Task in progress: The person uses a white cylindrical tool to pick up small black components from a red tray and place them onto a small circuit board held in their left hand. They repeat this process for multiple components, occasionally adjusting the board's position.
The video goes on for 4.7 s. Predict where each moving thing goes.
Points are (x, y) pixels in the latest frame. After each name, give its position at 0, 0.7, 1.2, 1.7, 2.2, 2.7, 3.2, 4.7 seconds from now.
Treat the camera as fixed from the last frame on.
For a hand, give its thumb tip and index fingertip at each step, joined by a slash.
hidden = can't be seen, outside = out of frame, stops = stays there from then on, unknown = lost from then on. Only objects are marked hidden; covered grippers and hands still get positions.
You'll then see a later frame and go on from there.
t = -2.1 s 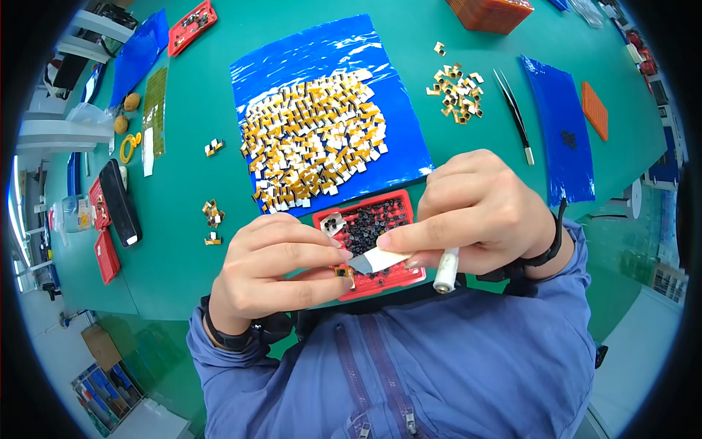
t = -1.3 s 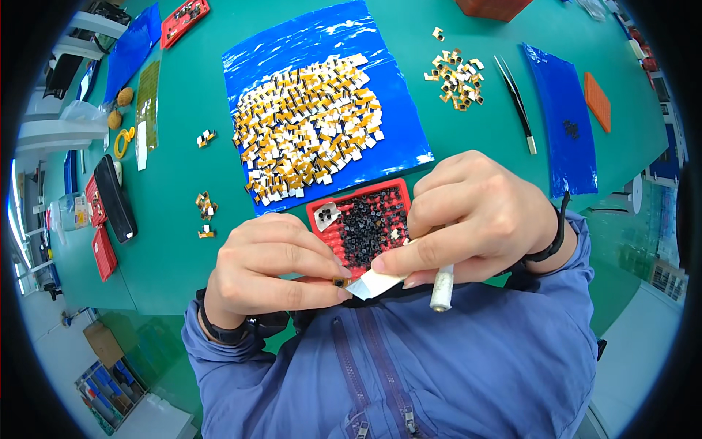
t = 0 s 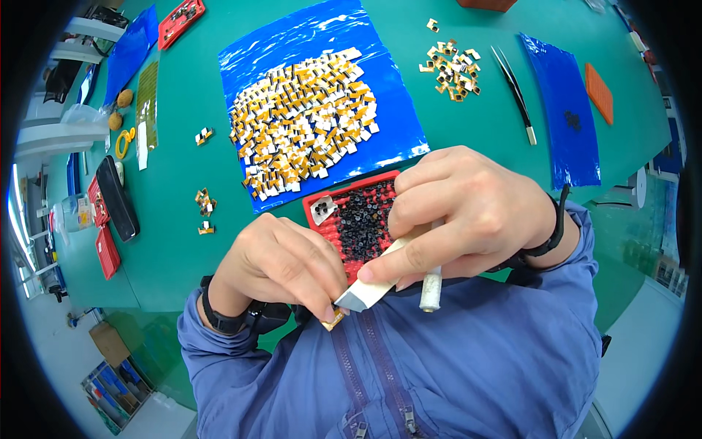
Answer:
white cylindrical tool: (431, 290) (424, 276) (505, 138) (506, 158) (395, 247) (360, 139) (350, 135) (372, 165)
blade with white taped handle: (369, 290) (360, 272) (482, 117) (498, 207) (498, 207) hidden hidden hidden
small gold flex circuit module: (333, 317) (323, 318) (320, 255) (333, 236) (338, 220) hidden hidden hidden
left hand: (322, 310)/(326, 315) (311, 306)/(315, 316) (311, 254)/(303, 252) (324, 241)/(323, 239) (340, 237)/(333, 212) (352, 265)/(360, 253) (346, 263)/(366, 246) (204, 178)/(199, 181)
right hand: (403, 280)/(378, 275) (397, 255)/(371, 257) (482, 140)/(479, 102) (489, 164)/(499, 139) (357, 233)/(359, 227) (360, 151)/(364, 135) (354, 151)/(355, 134) (381, 177)/(377, 161)

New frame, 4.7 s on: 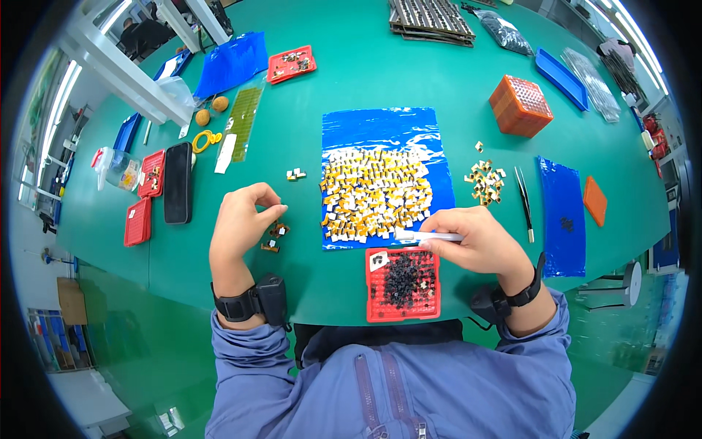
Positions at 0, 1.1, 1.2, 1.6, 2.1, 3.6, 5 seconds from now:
white cylindrical tool: (422, 236) (416, 248) (420, 247) (426, 258) (423, 264) (431, 272) (428, 265)
small gold flex circuit module: hidden (392, 251) (392, 253) (396, 266) (400, 272) (402, 290) (401, 300)
left hand: (280, 206)/(274, 206) (387, 246)/(383, 241) (388, 248)/(384, 244) (392, 263)/(388, 258) (398, 270)/(395, 264) (395, 292)/(400, 284) (391, 300)/(395, 299)
right hand: (427, 245)/(426, 234) (431, 242)/(430, 243) (432, 244)/(431, 243) (434, 258)/(433, 253) (437, 258)/(436, 256) (438, 271)/(443, 267) (439, 272)/(441, 259)

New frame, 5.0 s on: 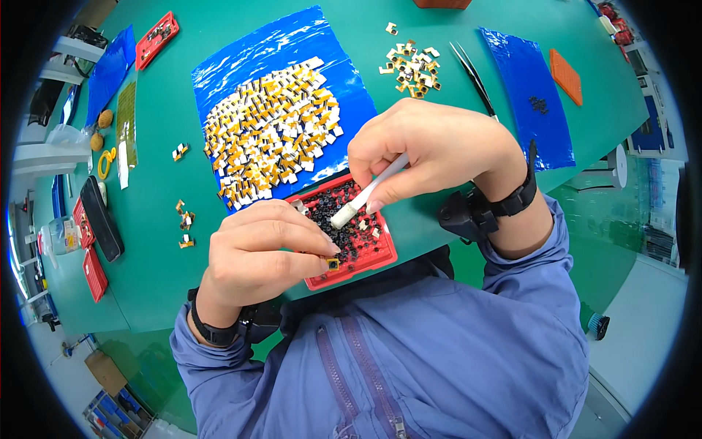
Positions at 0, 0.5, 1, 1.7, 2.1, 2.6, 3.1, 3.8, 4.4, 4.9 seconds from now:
white cylindrical tool: (358, 203) (330, 122) (328, 122) (337, 143) (334, 177) (323, 183) (321, 192) (319, 199) (329, 199) (332, 207)
small gold flex circuit module: (331, 263) (302, 164) hidden hidden hidden hidden hidden hidden hidden hidden
small gold flex circuit module: hidden hidden hidden hidden hidden (291, 206) (293, 211) (289, 214) (296, 219) (303, 224)
left hand: (321, 267)/(321, 267) (296, 170)/(289, 164) (314, 162)/(307, 153) (179, 208)/(172, 206) (179, 208)/(176, 204) (269, 201)/(276, 187) (280, 208)/(277, 200) (275, 208)/(275, 207) (280, 216)/(280, 210) (292, 222)/(286, 217)
right hand: (375, 209)/(374, 189) (348, 126)/(358, 120) (344, 126)/(355, 121) (347, 147)/(364, 140) (351, 191)/(356, 167) (341, 177)/(351, 179) (340, 184)/(350, 189) (334, 189)/(348, 190) (341, 195)/(350, 192) (350, 202)/(359, 200)

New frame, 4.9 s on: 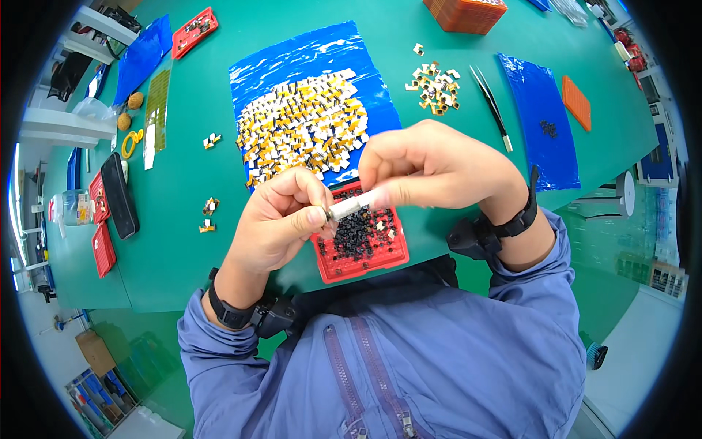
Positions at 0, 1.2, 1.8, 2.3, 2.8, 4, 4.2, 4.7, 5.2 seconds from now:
white cylindrical tool: (356, 203) (367, 166) (365, 156) (368, 105) (419, 71) (450, 174) (447, 174) (377, 216) (366, 184)
small gold flex circuit module: (329, 215) (347, 241) (346, 240) hidden hidden hidden hidden hidden hidden
small gold flex circuit module: hidden hidden hidden hidden hidden (216, 201) (215, 204) (228, 195) (249, 182)
left hand: (319, 212)/(314, 208) (341, 250)/(334, 243) (340, 242)/(331, 236) (344, 161)/(335, 155) (335, 150)/(328, 137) (204, 205)/(199, 192) (215, 206)/(210, 197) (230, 196)/(218, 195) (249, 195)/(245, 185)
right hand: (373, 200)/(380, 199) (378, 177)/(392, 166) (377, 167)/(387, 158) (376, 114)/(376, 117) (420, 91)/(411, 91) (464, 181)/(462, 171) (458, 184)/(457, 175) (386, 210)/(383, 209) (376, 190)/(365, 185)

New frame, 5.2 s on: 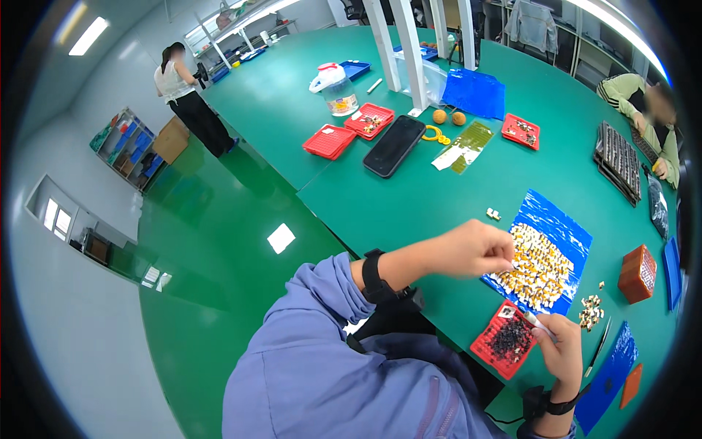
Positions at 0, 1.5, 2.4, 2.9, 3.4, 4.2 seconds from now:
white cylindrical tool: (537, 323) (550, 333) (531, 329) (536, 327) (543, 313) (584, 283)
small gold flex circuit module: (513, 264) (538, 321) (523, 321) (516, 332) (513, 335) (525, 311)
left hand: (505, 269)/(506, 262) (538, 321)/(537, 315) (521, 318)/(520, 312) (511, 333)/(513, 324) (504, 339)/(510, 327) (518, 309)/(520, 302)
right hand: (537, 330)/(537, 323) (549, 333)/(548, 339) (535, 339)/(539, 334) (538, 335)/(543, 330) (546, 320)/(547, 322) (583, 292)/(578, 294)

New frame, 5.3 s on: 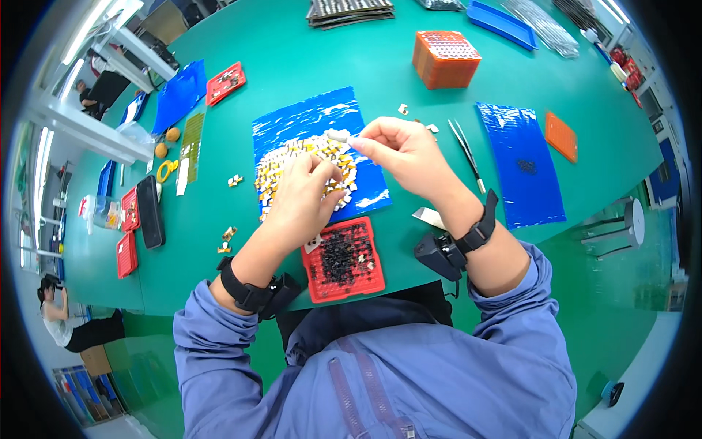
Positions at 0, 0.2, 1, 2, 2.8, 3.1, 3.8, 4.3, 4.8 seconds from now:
white cylindrical tool: (344, 137) (350, 139) (351, 151) (326, 225) (329, 237) stops
small gold flex circuit module: hidden hidden hidden (304, 230) (308, 242) (307, 239) (311, 245) (311, 245) (309, 238)
left hand: (338, 194)/(334, 180) (277, 187)/(272, 177) (230, 217)/(227, 216) (295, 226)/(294, 220) (302, 239)/(299, 235) (298, 237)/(298, 232) (304, 242)/(301, 236) (304, 243)/(300, 237) (300, 234)/(298, 231)
right hand: (354, 143)/(357, 148) (356, 145)/(362, 150) (360, 158)/(365, 161) (342, 221)/(344, 226) (342, 237)/(350, 232) (339, 238)/(354, 233) (346, 237)/(356, 233) (345, 229)/(352, 232) (342, 236)/(354, 234)

